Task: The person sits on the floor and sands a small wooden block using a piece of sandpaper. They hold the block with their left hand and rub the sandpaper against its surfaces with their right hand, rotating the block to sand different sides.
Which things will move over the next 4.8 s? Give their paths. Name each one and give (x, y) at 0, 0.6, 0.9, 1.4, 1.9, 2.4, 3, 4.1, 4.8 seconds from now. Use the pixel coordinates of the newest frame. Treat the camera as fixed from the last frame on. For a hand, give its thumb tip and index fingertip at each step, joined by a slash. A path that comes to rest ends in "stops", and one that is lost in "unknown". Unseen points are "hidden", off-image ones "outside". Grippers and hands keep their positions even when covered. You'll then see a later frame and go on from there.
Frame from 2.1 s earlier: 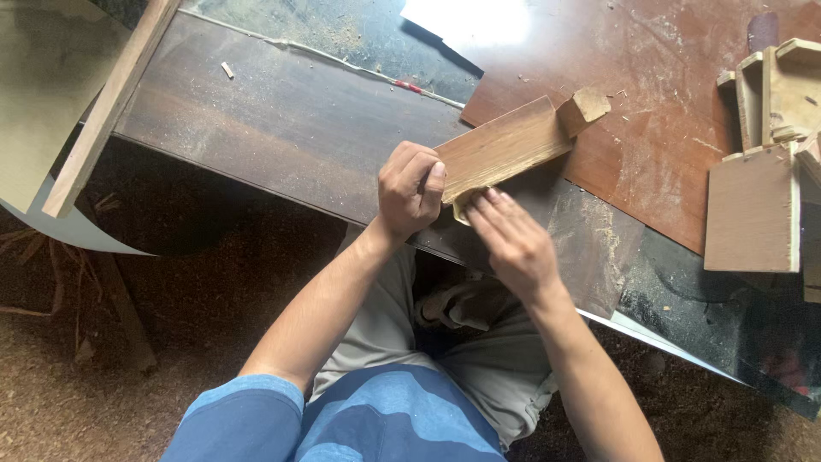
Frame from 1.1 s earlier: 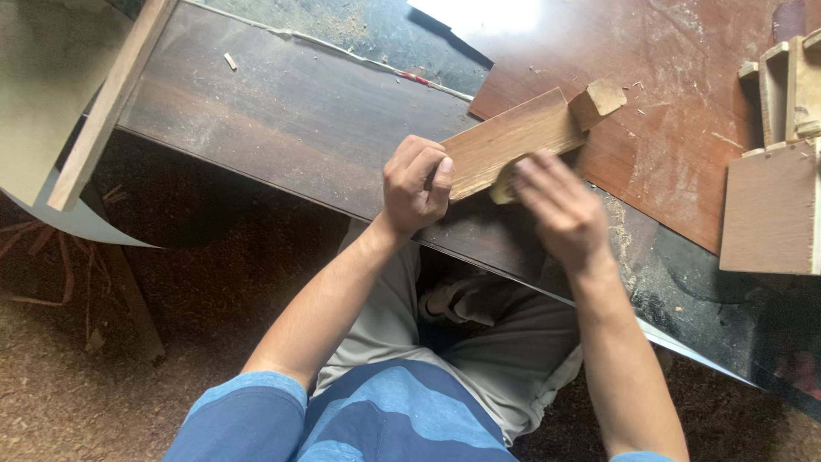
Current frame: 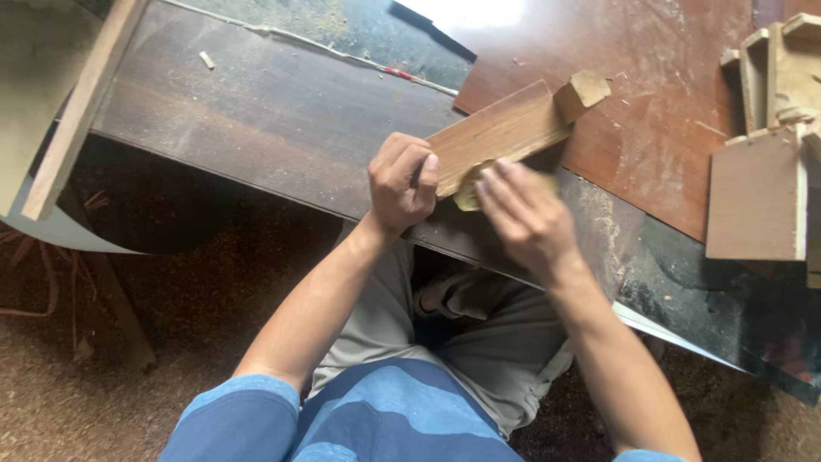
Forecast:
U-shaped wooden block: (498, 135) (482, 144) (481, 144) (461, 154) (521, 118) (482, 150) (498, 144) (496, 149) (506, 142)
yellow piece of sandpaper: (472, 187) (517, 107) (502, 98) (470, 102) (421, 123) (504, 110) (454, 163) (547, 147) (466, 164)
left hand: (430, 153)/(429, 161) (426, 154)/(427, 158) (414, 166)/(393, 136) (416, 161)/(398, 140) (417, 162)/(400, 137) (406, 159)/(394, 139) (408, 154)/(409, 145) stops
right hand: (507, 192)/(495, 178) (518, 140)/(516, 138) (494, 119)/(493, 113) (471, 120)/(473, 126) (452, 118)/(446, 125) (497, 137)/(491, 132) (483, 184)/(466, 172) (543, 172)/(523, 158) (491, 171)/(473, 160)

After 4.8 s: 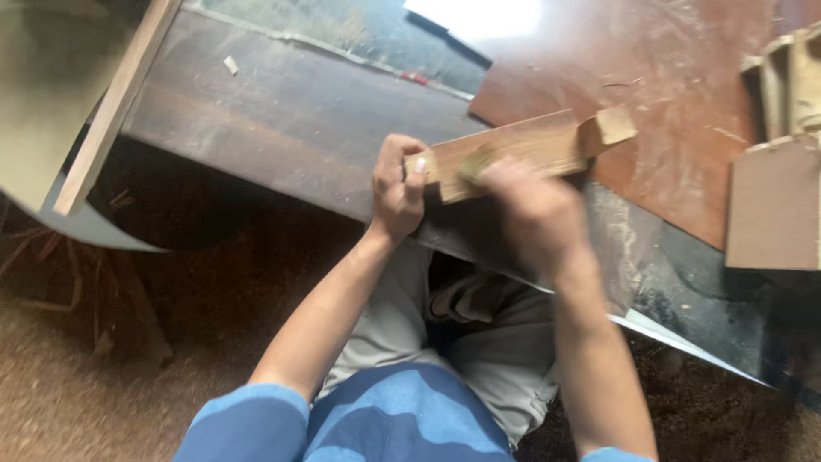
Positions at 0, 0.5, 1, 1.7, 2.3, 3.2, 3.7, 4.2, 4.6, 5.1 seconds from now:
U-shaped wooden block: (516, 146) (500, 153) (473, 167) (535, 138) (513, 146) (510, 145) (510, 143) (503, 141) (503, 141) (491, 150)
yellow piece of sandpaper: (476, 168) (530, 109) (497, 139) (505, 156) (482, 174) (480, 164) (488, 158) (485, 159) (475, 162) (529, 129)
right hand: (500, 176)/(483, 164) (537, 134)/(526, 122) (500, 178)/(501, 148) (531, 181)/(519, 178) (501, 193)/(494, 191) (499, 200)/(490, 192) (510, 189)/(502, 188) (520, 192)/(507, 186) (495, 183)/(492, 185) (500, 167)/(527, 152)

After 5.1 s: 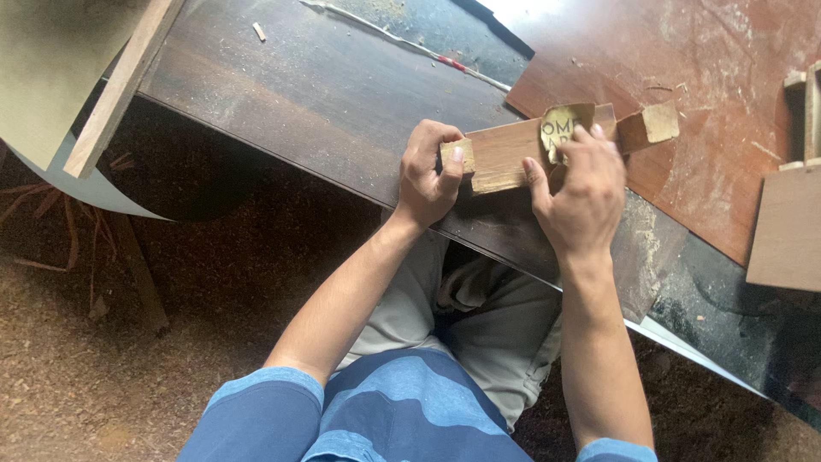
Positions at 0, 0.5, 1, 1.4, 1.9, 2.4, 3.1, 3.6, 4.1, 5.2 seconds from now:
U-shaped wooden block: (529, 149) (549, 146) (518, 158) (531, 148) (562, 139) (564, 139) (534, 145) (542, 144) (540, 141) (502, 158)
yellow piece of sandpaper: (564, 131) (485, 150) (549, 130) (576, 124) (514, 135) (482, 141) (432, 168) (441, 166) (443, 159) (521, 147)
left hand: (455, 152)/(453, 144) (458, 153)/(454, 145) (454, 153)/(450, 146) (450, 153)/(446, 145) (469, 183)/(446, 141) (468, 178)/(440, 130) (468, 175)/(440, 132) (468, 175)/(446, 139) (467, 175)/(446, 141) (472, 178)/(434, 124)
right hand: (529, 167)/(559, 155) (516, 169)/(506, 151) (551, 146)/(540, 127) (564, 151)/(550, 136) (539, 160)/(523, 142) (508, 160)/(488, 143) (469, 171)/(451, 162) (471, 170)/(458, 160) (465, 164)/(452, 156) (565, 172)/(538, 151)

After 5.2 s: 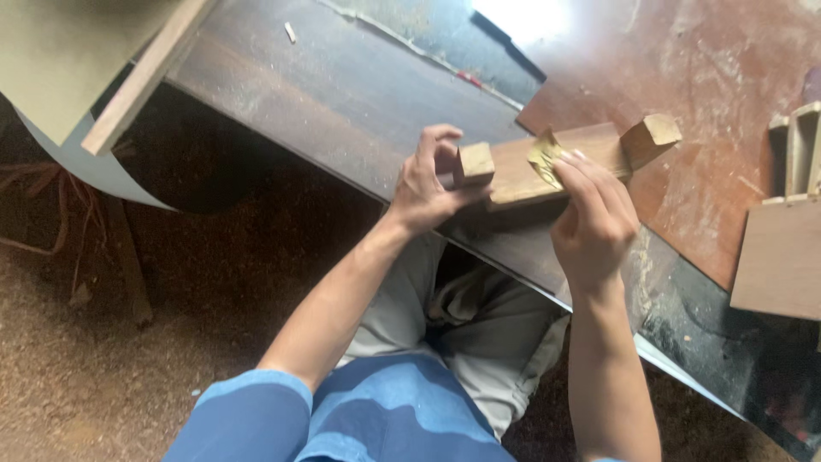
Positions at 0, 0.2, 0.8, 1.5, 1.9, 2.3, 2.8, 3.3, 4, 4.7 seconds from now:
U-shaped wooden block: (523, 169) (532, 170) (565, 147) (598, 140) (593, 128) (581, 144) (574, 131) (586, 127) (604, 163) (606, 187)
yellow piece of sandpaper: (546, 159) (557, 159) (558, 167) (600, 207) (573, 183) (510, 194) (551, 150) (554, 141) (553, 183) (531, 173)
left hand: (492, 186)/(459, 131) (491, 175)/(456, 136) (496, 227)/(466, 149) (530, 238)/(529, 202) (510, 227)/(521, 200) (466, 213)/(480, 182) (457, 209)/(471, 180) (464, 213)/(474, 173) (511, 217)/(512, 181) (527, 208)/(521, 170)
right hand: (586, 186)/(563, 163) (584, 190)/(571, 170) (577, 193)/(568, 174) (608, 246)/(597, 224) (598, 205)/(576, 189) (548, 198)/(526, 185) (577, 155)/(559, 150) (572, 154)/(560, 149) (585, 205)/(569, 185) (540, 209)/(540, 185)

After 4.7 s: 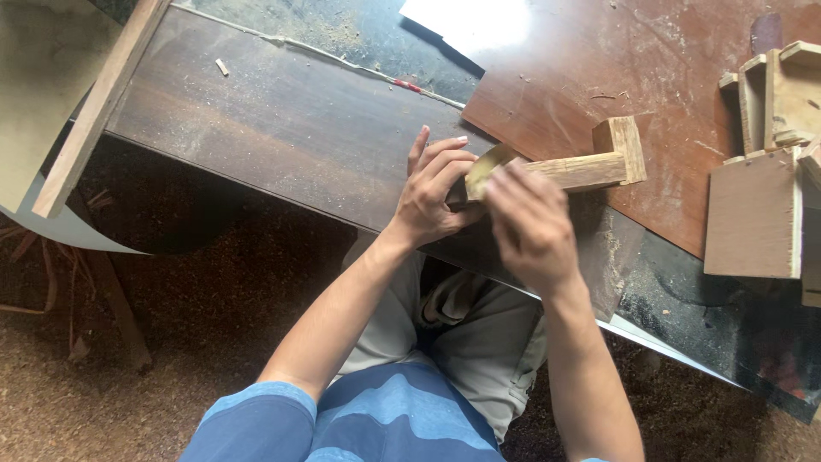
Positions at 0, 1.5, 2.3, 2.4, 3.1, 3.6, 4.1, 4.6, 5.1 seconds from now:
U-shaped wooden block: (564, 173) (504, 179) (564, 174) (566, 174) (572, 172) (549, 177) (510, 183) (539, 178) (532, 178)
yellow piece of sandpaper: (488, 171) (531, 160) (501, 177) (506, 180) (525, 174) (595, 139) (540, 161) (571, 157) (563, 156)
left hand: (493, 204)/(479, 168) (492, 202)/(470, 170) (482, 191)/(469, 171) stops
right hand: (502, 204)/(497, 181) (527, 190)/(520, 173) (525, 196)/(527, 182) (525, 195)/(526, 184) (546, 188)/(545, 181) (576, 170)/(574, 161) (555, 185)/(557, 174) (561, 179)/(561, 170) (569, 176)/(574, 159)

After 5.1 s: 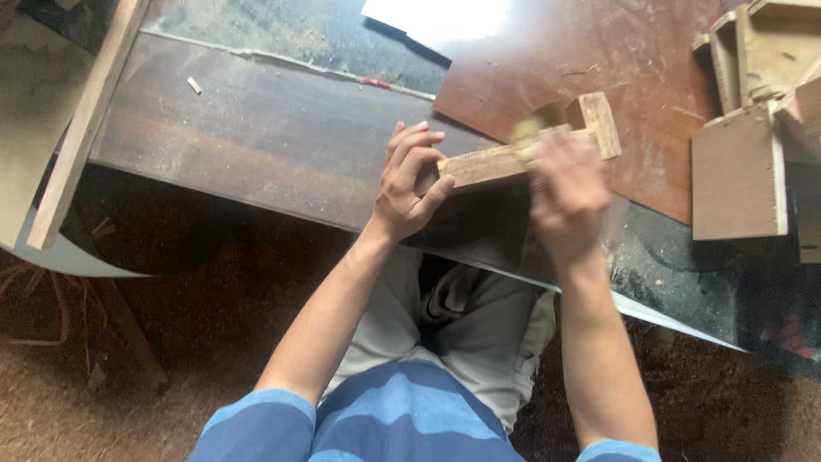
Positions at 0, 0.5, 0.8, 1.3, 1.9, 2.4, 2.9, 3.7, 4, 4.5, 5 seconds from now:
U-shaped wooden block: (503, 160) (498, 159) (549, 144) (522, 156) (551, 147) (503, 168) (563, 107) (540, 105) (542, 103) (544, 109) (542, 111)
yellow piece of sandpaper: (531, 135) (524, 140) (504, 144) (563, 126) (505, 149) (523, 136) (546, 153) (498, 203) (515, 203) (527, 212) (516, 224)
left hand: (454, 176)/(442, 157) (454, 179)/(441, 159) (454, 177)/(442, 159) (452, 176)/(440, 157) (452, 176)/(439, 158) (444, 230)/(454, 176) (494, 212)/(484, 177) (511, 218)/(508, 165) stops
right hand: (539, 155)/(542, 137) (530, 161)/(528, 150) (522, 174)/(522, 160) (544, 149)/(540, 142) (511, 177)/(510, 163) (531, 157)/(528, 147) (554, 175)/(552, 162) (511, 219)/(514, 208) (544, 208)/(537, 202) (551, 231)/(540, 217) (547, 237)/(541, 223)

